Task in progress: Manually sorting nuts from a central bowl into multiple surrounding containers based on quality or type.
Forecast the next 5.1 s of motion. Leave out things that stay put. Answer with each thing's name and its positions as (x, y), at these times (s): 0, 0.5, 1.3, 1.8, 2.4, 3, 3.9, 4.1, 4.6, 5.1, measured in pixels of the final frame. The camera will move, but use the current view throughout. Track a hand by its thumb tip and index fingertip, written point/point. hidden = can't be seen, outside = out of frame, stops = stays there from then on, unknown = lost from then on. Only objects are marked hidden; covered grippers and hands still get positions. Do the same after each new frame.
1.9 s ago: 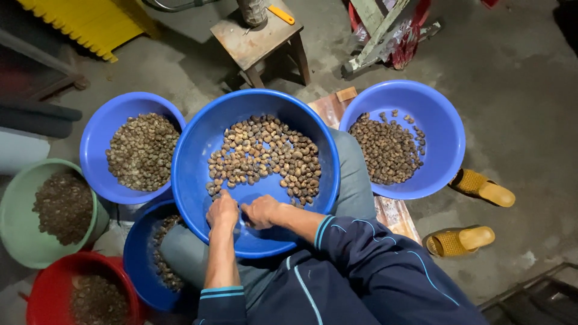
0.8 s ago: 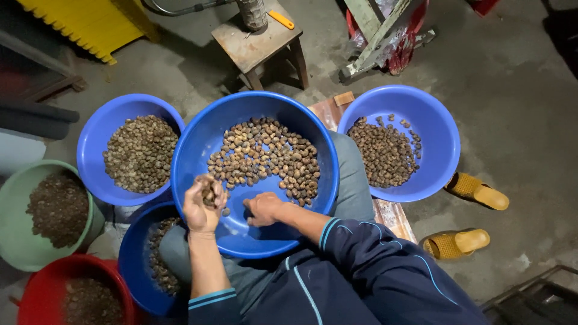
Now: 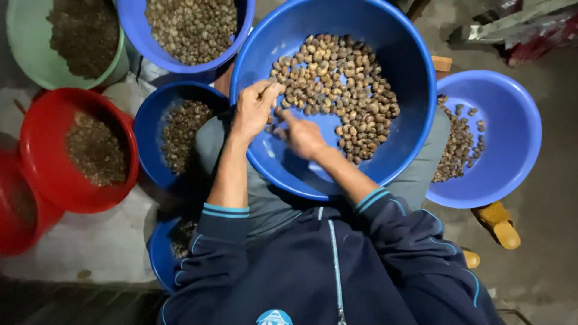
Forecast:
handful of brown nuts: hidden hidden hidden (280, 103) (275, 100) (309, 111) (479, 135) (460, 158) hidden hidden
left hand: (276, 86)/(281, 90) (286, 93)/(288, 92) (272, 110)/(262, 105) (279, 77)/(279, 83) (272, 82)/(282, 80) (301, 93)/(302, 88) (305, 99)/(307, 98) (307, 102)/(311, 102) (301, 113)/(299, 102) (299, 114)/(299, 104)
right hand: (279, 135)/(282, 121) (285, 125)/(285, 116) (308, 100)/(308, 107) (280, 119)/(288, 111) (284, 116)/(290, 112) (315, 83)/(299, 103) (510, 119)/(492, 121) (482, 148)/(469, 148) (493, 147)/(492, 146) (357, 134)/(359, 127)

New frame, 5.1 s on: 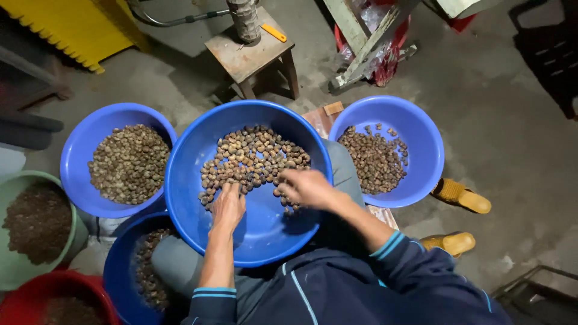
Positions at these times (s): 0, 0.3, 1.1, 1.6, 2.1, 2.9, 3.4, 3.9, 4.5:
handful of brown nuts: hidden hidden hidden hidden (242, 186) hidden hidden (227, 188) hidden
left hand: (242, 196)/(239, 189) (244, 197)/(241, 192) (248, 195)/(241, 192) (241, 190)/(237, 190) (237, 173)/(248, 174) (229, 181)/(231, 184) (247, 194)/(240, 184) (225, 177)/(231, 175) (249, 184)/(240, 176)
right hand: (282, 186)/(281, 180) (283, 203)/(285, 205) (274, 211)/(276, 212) (267, 207)/(267, 199) (244, 183)/(245, 177) (271, 177)/(273, 173) (271, 185)/(272, 185) (263, 176)/(261, 180) (256, 175)/(263, 182)

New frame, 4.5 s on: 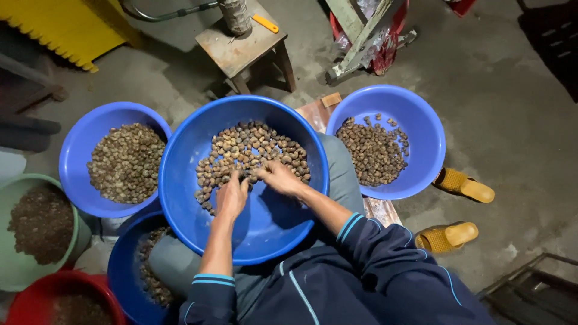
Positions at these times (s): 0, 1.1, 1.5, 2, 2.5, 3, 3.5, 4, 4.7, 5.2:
handful of brown nuts: hidden hidden hidden hidden hidden hidden (234, 191) hidden hidden (240, 179)
left hand: (248, 181)/(239, 173) (248, 183)/(237, 177) (249, 184)/(239, 180) (253, 187)/(244, 185) (255, 191)/(248, 190) (254, 183)/(249, 184) (233, 175)/(237, 181) (254, 186)/(247, 181) (247, 174)/(241, 173) (252, 172)/(245, 169)
right hand: (255, 172)/(262, 179) (263, 174)/(259, 169) (263, 175)/(263, 175) (262, 183)/(266, 176) (254, 162)/(255, 170) (257, 161)/(258, 172) (266, 160)/(265, 159) (273, 177)/(267, 166) (265, 176)/(264, 170) (244, 159)/(239, 171)

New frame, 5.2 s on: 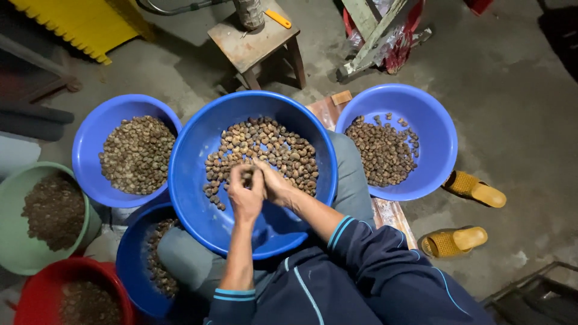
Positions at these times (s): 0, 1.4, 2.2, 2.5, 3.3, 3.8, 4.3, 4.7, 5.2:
handful of brown nuts: hidden hidden (267, 188) (254, 184) hidden hidden (263, 181) hidden hidden
left hand: (261, 172)/(254, 169) (284, 194)/(283, 187) (275, 191)/(272, 180) (256, 175)/(262, 172) (280, 194)/(277, 187) (280, 187)/(272, 187) (261, 166)/(267, 173) (289, 195)/(284, 194) (292, 199)/(287, 195)
right hand: (253, 159)/(248, 171) (386, 139)/(391, 136) (295, 190)/(293, 188) (293, 192)/(294, 193) (293, 191)/(293, 194) (292, 188)/(292, 191) (294, 188)/(295, 191) (288, 172)/(295, 179) (287, 169)/(297, 178)

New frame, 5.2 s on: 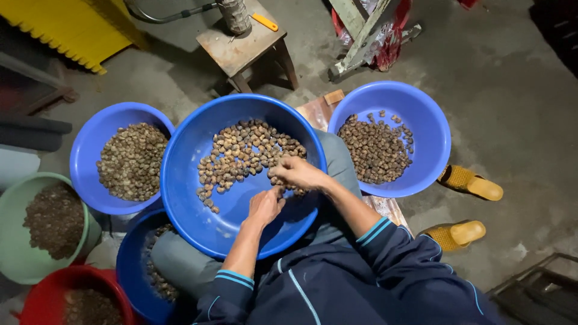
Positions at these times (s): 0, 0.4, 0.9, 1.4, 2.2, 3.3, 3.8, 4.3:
left hand: (283, 202)/(278, 198) (287, 212)/(281, 209) (270, 196)/(267, 185) (268, 197)/(268, 188) (260, 183)/(261, 181) (211, 171)/(221, 175) (229, 189)/(229, 187) (235, 194)/(234, 191)
right hand: (274, 172)/(284, 180) (279, 177)/(286, 170) (289, 193)/(285, 185) (277, 190)/(279, 190) (271, 186)/(278, 184) (254, 166)/(257, 175) (262, 181)/(261, 173) (263, 178)/(259, 170)

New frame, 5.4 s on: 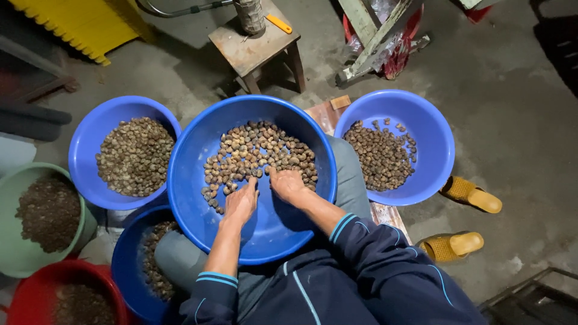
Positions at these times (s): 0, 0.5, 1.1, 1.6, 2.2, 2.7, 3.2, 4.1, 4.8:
handful of brown nuts: hidden hidden hidden hidden hidden hidden hidden (252, 185) (300, 169)
left hand: (256, 191)/(255, 187) (244, 186)/(241, 187) (243, 188)/(237, 184) (236, 190)/(228, 181) (241, 191)/(239, 186) (250, 192)/(247, 187) (246, 190)/(241, 184) (254, 180)/(255, 182) (228, 189)/(224, 187)
right hand: (273, 181)/(276, 175) (261, 166)/(257, 173) (263, 180)/(259, 167) (264, 178)/(265, 171) (259, 159)/(261, 169) (249, 173)/(254, 168) (258, 175)/(258, 168) (248, 167)/(250, 181) (293, 148)/(291, 159)

